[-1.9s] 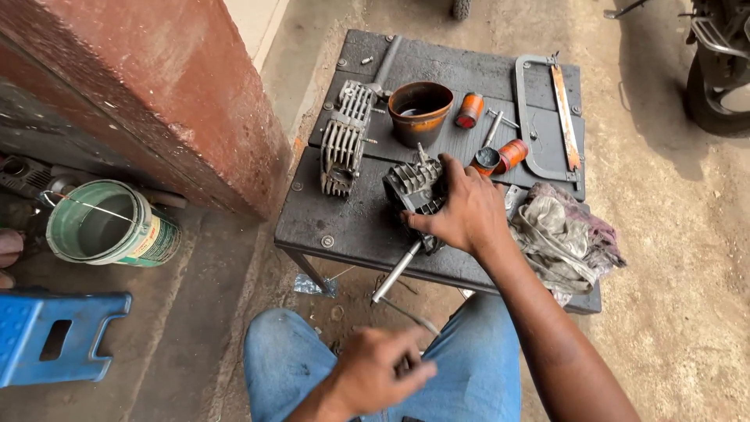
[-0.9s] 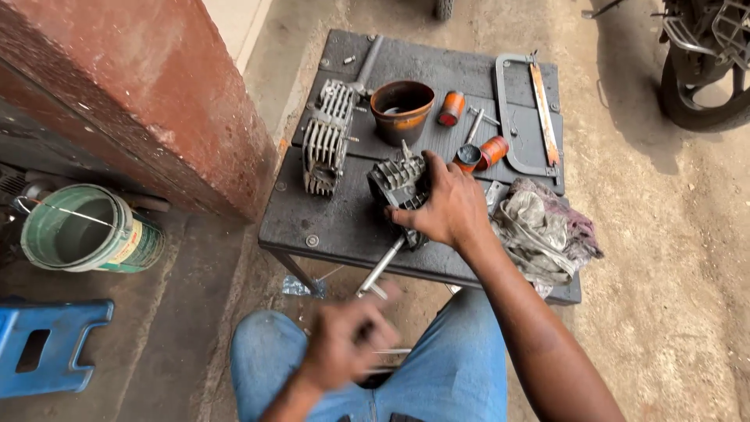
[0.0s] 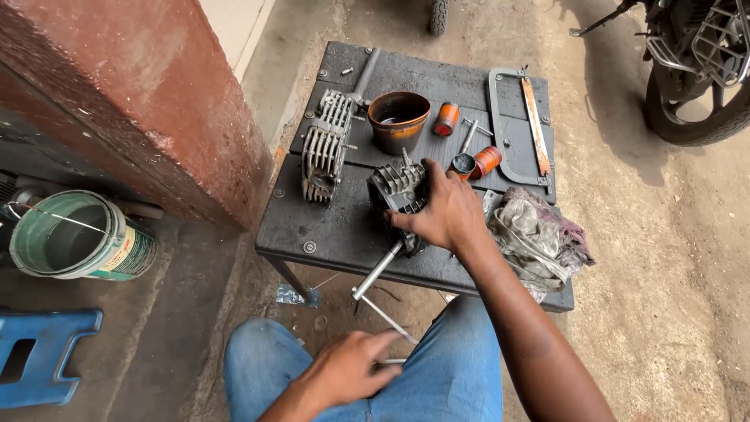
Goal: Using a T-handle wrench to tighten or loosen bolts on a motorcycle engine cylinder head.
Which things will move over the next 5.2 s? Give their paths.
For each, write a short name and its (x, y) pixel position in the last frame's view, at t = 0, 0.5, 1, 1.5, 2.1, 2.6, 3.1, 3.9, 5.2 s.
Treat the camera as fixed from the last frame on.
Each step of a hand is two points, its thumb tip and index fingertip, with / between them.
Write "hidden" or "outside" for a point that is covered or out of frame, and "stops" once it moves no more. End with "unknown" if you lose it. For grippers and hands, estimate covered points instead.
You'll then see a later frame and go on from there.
left hand: (389, 353)/(399, 318) (345, 305)/(351, 277) (391, 353)/(400, 311) (357, 313)/(362, 291) (360, 306)/(364, 277) (396, 362)/(406, 325) (365, 332)/(366, 303) (397, 361)/(402, 327) (366, 338)/(374, 304)

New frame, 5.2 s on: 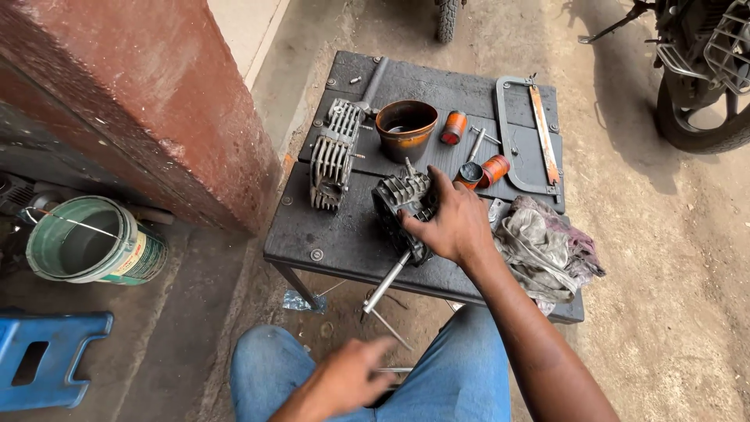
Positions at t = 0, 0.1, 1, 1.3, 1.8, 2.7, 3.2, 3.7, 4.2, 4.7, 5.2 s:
left hand: (368, 346)/(375, 312) (375, 335)/(378, 320) (403, 369)/(410, 336) (385, 355)/(389, 329) (362, 320)/(369, 292) (392, 341)/(398, 314) (364, 326)/(369, 303) (391, 351)/(400, 320) (361, 328)/(363, 308) (389, 352)/(399, 321) (367, 332)/(376, 308)

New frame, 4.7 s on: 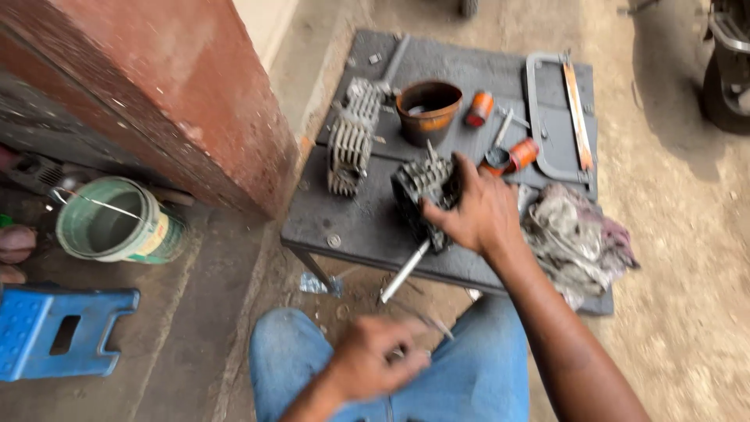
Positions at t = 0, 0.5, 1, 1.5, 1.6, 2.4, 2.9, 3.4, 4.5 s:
left hand: (408, 344)/(419, 313) (386, 323)/(395, 299) (398, 330)/(405, 306) (382, 328)/(388, 295) (421, 369)/(429, 327) (379, 306)/(387, 286) (405, 357)/(409, 324) (380, 309)/(387, 281) (397, 345)/(405, 321)

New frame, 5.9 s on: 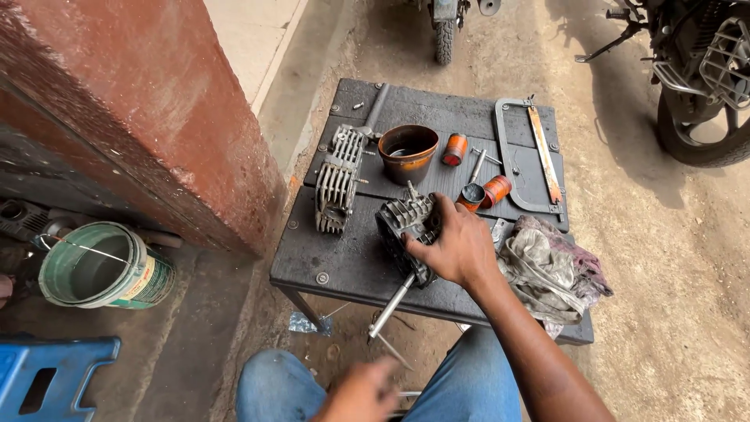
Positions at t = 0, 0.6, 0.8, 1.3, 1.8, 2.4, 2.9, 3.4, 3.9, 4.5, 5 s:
left hand: (383, 374)/(387, 346) (370, 343)/(375, 323) (386, 353)/(392, 323) (369, 350)/(372, 319) (401, 369)/(406, 338) (412, 396)/(418, 361) (370, 341)/(374, 311) (406, 383)/(406, 343) (369, 331)/(372, 305) (390, 365)/(393, 326) (361, 347)/(361, 319)

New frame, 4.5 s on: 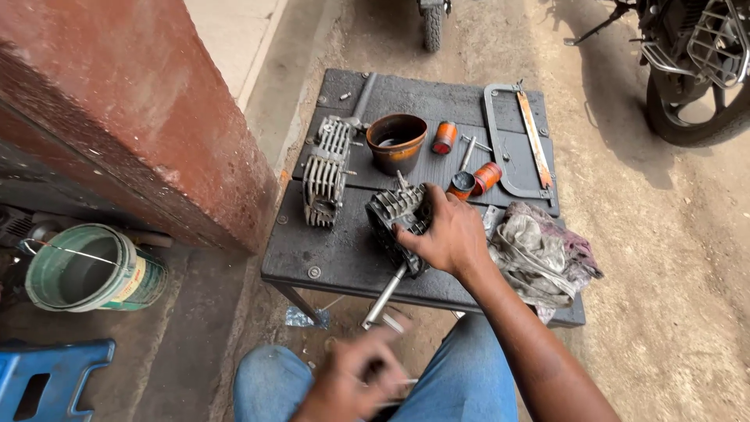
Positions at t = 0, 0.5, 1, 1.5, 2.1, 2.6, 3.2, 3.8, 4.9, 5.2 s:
left hand: (384, 357)/(386, 318) (355, 340)/(355, 312) (403, 379)/(410, 356) (358, 315)/(357, 282) (351, 332)/(350, 302) (379, 366)/(379, 337) (359, 327)/(363, 316) (394, 388)/(398, 345) (389, 357)/(393, 319) (402, 384)/(408, 345)

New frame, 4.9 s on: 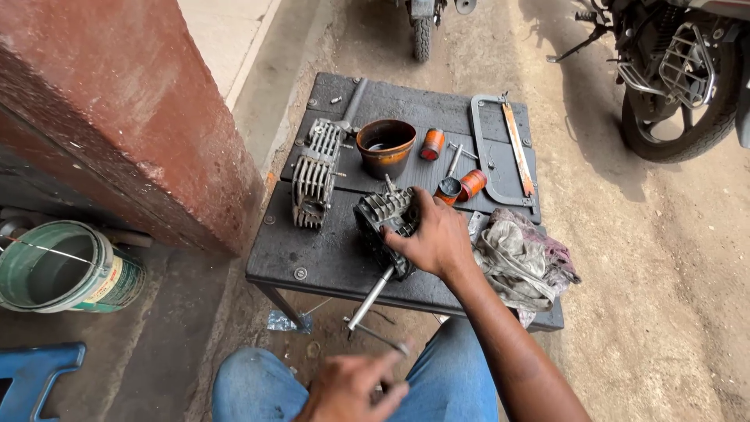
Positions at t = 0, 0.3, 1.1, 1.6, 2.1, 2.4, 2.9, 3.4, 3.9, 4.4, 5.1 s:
left hand: (378, 361)/(382, 323) (390, 388)/(396, 350) (373, 357)/(379, 323) (357, 364)/(363, 330) (387, 379)/(393, 334) (378, 392)/(384, 353) (332, 335)/(333, 307) (366, 373)/(371, 342) (389, 381)/(390, 332) (357, 367)/(364, 335) (360, 365)/(364, 338)
right hand: (387, 234)/(419, 191) (386, 234)/(418, 191) (374, 248)/(416, 190) (377, 240)/(417, 188) (378, 240)/(416, 193) (382, 237)/(414, 193) stops

